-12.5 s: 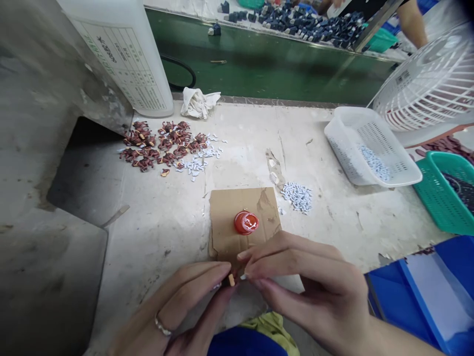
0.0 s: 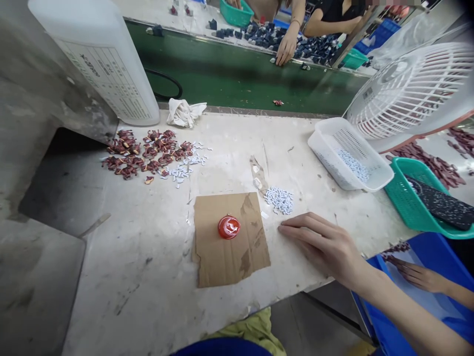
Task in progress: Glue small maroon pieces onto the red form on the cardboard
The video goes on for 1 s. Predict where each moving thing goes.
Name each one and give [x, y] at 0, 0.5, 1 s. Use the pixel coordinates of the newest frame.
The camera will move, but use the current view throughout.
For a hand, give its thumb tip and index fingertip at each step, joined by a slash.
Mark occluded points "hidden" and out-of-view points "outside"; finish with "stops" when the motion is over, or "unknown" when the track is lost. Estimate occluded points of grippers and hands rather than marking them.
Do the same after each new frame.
right hand: [301, 236]/[281, 232] [291, 238]/[276, 236] [285, 235]/[280, 231]

